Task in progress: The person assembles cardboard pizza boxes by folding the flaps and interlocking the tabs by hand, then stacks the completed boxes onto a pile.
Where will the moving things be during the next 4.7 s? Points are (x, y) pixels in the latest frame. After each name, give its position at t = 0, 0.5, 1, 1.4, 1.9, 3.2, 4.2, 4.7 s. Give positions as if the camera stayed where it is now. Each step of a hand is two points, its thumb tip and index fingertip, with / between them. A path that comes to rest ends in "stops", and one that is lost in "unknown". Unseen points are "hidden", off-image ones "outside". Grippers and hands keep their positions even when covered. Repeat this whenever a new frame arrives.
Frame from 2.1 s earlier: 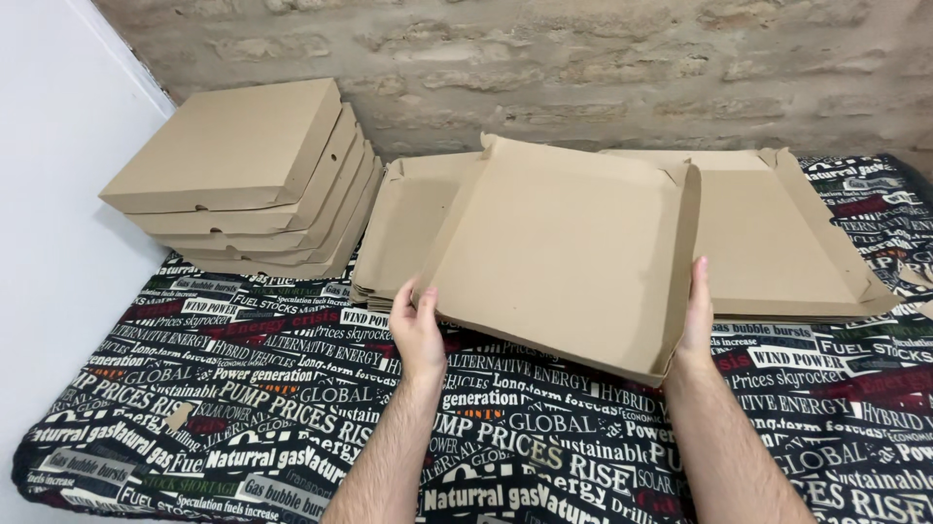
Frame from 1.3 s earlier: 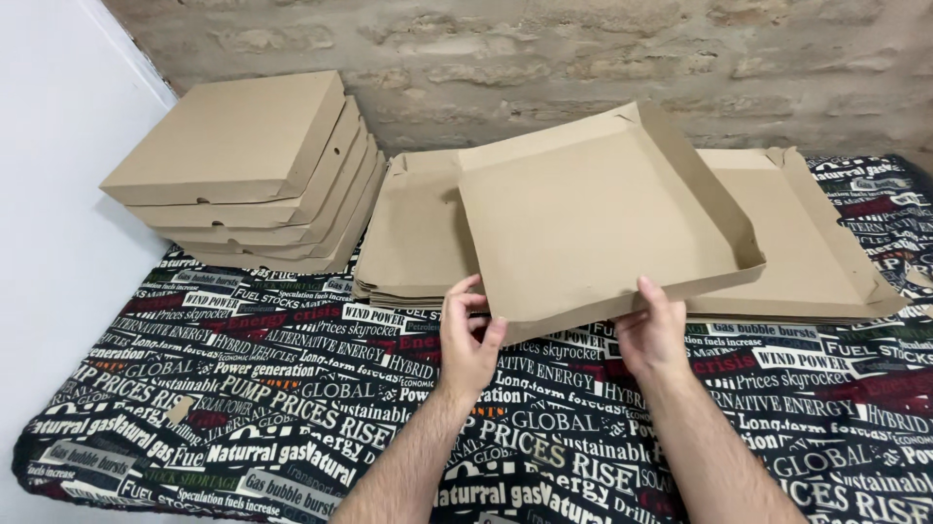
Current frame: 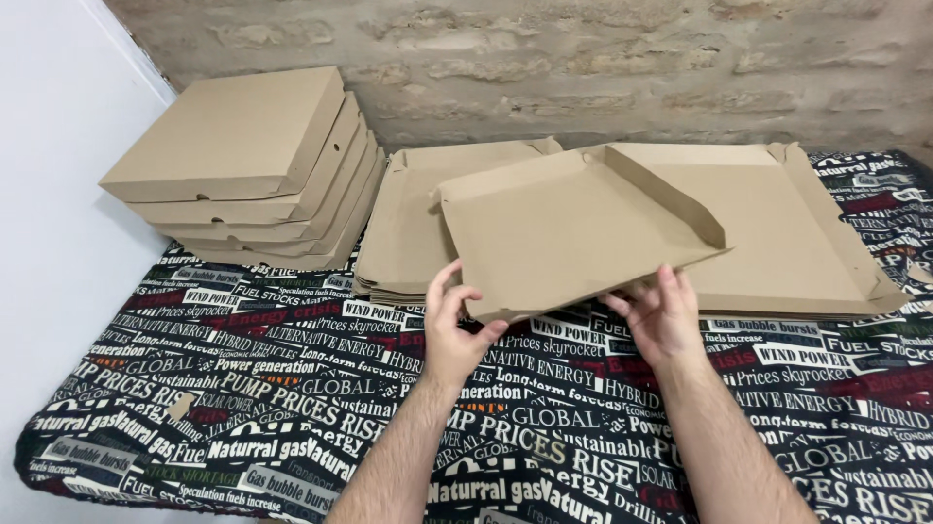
brown cardboard pizza box base: (571, 230) (586, 231) (589, 228) (595, 230) (584, 237) (569, 297) (558, 229) (597, 224)
left hand: (507, 322)/(474, 298) (510, 312)/(504, 300) (512, 313)/(502, 302) (521, 317)/(520, 308) (469, 291)/(465, 289) (418, 270)/(438, 271) (463, 286)/(447, 269) (526, 326)/(512, 327)
right hand: (670, 268)/(657, 256) (672, 269)/(670, 266) (673, 268)/(670, 269) (665, 268)/(664, 265) (707, 255)/(684, 258) (695, 255)/(691, 263) (613, 280)/(625, 271) (652, 270)/(658, 271)

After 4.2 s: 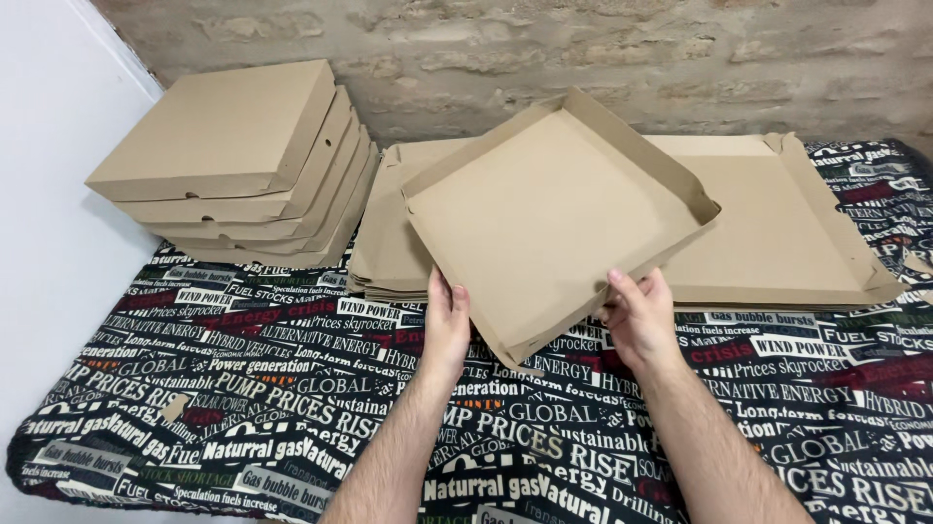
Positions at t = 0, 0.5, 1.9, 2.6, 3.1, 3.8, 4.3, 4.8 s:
brown cardboard pizza box base: (554, 221) (596, 217) (492, 228) stops
brown cardboard pizza box lid: (765, 221) (765, 221) (765, 221) (765, 221) (729, 217) (783, 229) (921, 234) outside
left hand: (458, 280)/(443, 263) (522, 320)/(508, 321) (404, 290)/(405, 291) (538, 349)/(533, 329) unknown
right hand: (609, 272)/(622, 263) (649, 262)/(655, 263) (624, 262)/(618, 258) (641, 301)/(654, 272) (694, 287)/(701, 279) (713, 250)/(724, 266) (704, 257)/(719, 273) (694, 258)/(709, 272)

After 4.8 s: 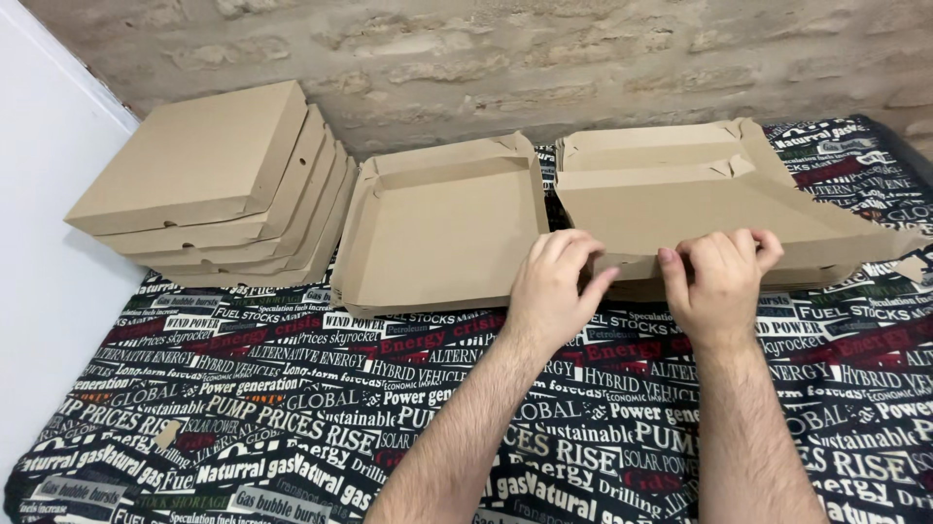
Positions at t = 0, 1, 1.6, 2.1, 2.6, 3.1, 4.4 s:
brown cardboard pizza box lid: (707, 218) (630, 233) (603, 199) (611, 207) (614, 193) (614, 190) (599, 212)
left hand: (605, 265)/(599, 258) (450, 280)/(445, 272) (521, 307)/(505, 264) (539, 314)/(535, 309) (538, 310)/(533, 306) (535, 308)/(526, 294) (550, 324)/(543, 324)
right hand: (663, 248)/(680, 259) (694, 243)/(690, 251) (675, 244)/(660, 241) (659, 250)/(653, 243) (652, 256)/(653, 247) (646, 251)/(653, 238) (648, 247)/(660, 237)

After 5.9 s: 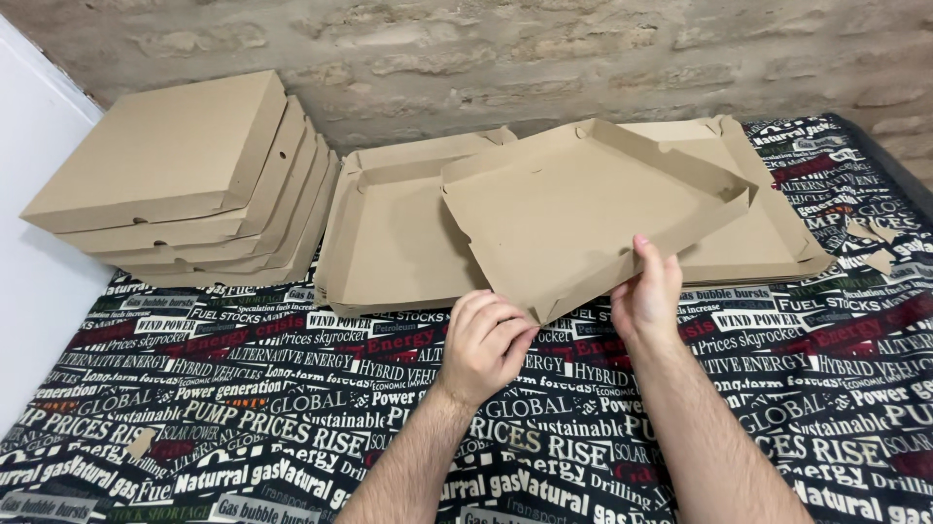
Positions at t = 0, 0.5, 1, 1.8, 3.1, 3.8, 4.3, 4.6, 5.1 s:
brown cardboard pizza box lid: (586, 215) (594, 199) (599, 185) (608, 197) (597, 194) (591, 191) (599, 184) (623, 178) (683, 135)
left hand: (538, 326)/(531, 326) (533, 316)/(529, 315) (534, 315)/(529, 315) (487, 300)/(482, 293) (521, 318)/(511, 279) (512, 300)/(506, 299) (508, 302)/(503, 302) (417, 296)/(402, 279) (354, 325)/(334, 316)
right hand: (643, 240)/(651, 235) (636, 242)/(650, 232) (631, 243)/(648, 231) (748, 246)/(662, 212) (642, 246)/(638, 238) (631, 247)/(629, 242) (636, 244)/(639, 240) (683, 240)/(681, 241) (725, 214)/(743, 200)

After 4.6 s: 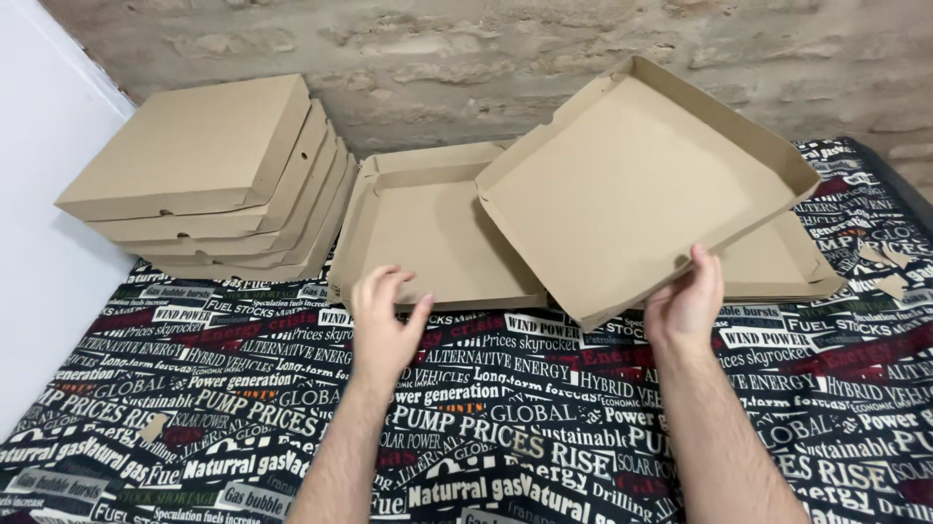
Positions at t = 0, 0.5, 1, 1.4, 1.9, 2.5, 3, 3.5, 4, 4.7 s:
brown cardboard pizza box base: (440, 237) (432, 244) (429, 251) (427, 250) (427, 252) (420, 253) (407, 284) (397, 315) hidden hidden
brown cardboard pizza box lid: (639, 192) (701, 153) (638, 97) (604, 85) (574, 108) (429, 160) (420, 206) (424, 232) (438, 241) (446, 244)
left hand: (432, 298)/(418, 281) (368, 325)/(348, 315) (367, 332)/(352, 322) (369, 331)/(354, 324) (371, 331)/(354, 320) (373, 328)/(356, 314) (378, 327)/(361, 315) (376, 325)/(331, 299) (371, 331)/(358, 288) (391, 342)/(362, 296)
right hand: (697, 256)/(695, 257) (742, 231)/(760, 218) (656, 160)/(666, 144) (623, 136)/(638, 116) (595, 147)/(613, 110) (477, 201)/(479, 159) (434, 244)/(433, 212) (436, 294)/(424, 259) (468, 327)/(454, 288) (563, 267)/(565, 281)

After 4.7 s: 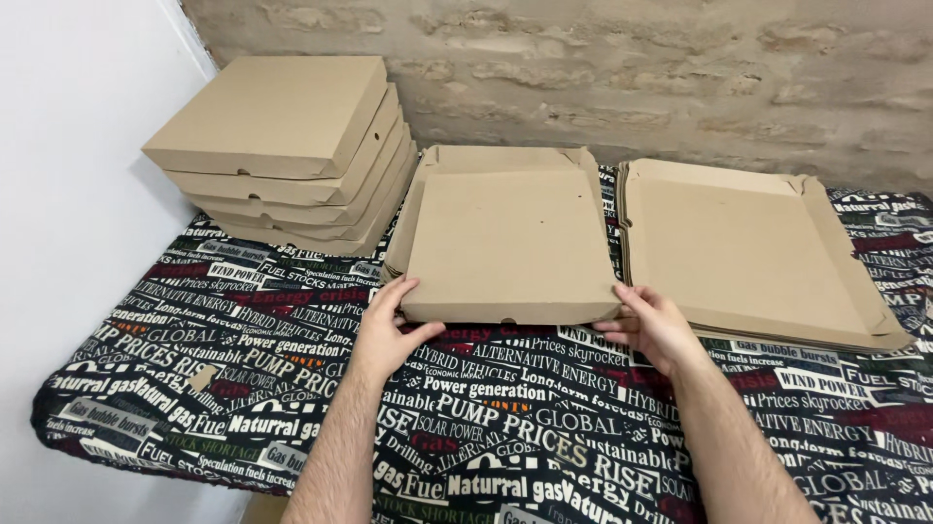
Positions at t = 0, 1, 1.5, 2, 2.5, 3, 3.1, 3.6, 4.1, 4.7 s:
brown cardboard pizza box lid: (510, 240) (472, 169) (254, 111) (255, 100) (264, 81) stops
brown cardboard pizza box base: (506, 159) (506, 159) (506, 159) (506, 159) (506, 159) (506, 159) (506, 159) (498, 210) (555, 245) (657, 227)
left hand: (440, 329)/(417, 280) (435, 236)/(409, 232) (191, 146)/(190, 173) (196, 137)/(176, 155) (257, 120)/(222, 144) (479, 211)/(480, 202) (530, 268)/(524, 246) (541, 270)/(533, 275) (650, 285)/(635, 288) (602, 308)/(590, 281)
right hand: (624, 280)/(618, 295) (621, 291)/(602, 302) (588, 314)/(576, 322) (578, 336)/(563, 334) (573, 345)/(559, 340) (561, 349)/(557, 350) (562, 345)/(569, 352) (554, 344)/(560, 352) (586, 298)/(573, 293) (685, 270)/(682, 279)

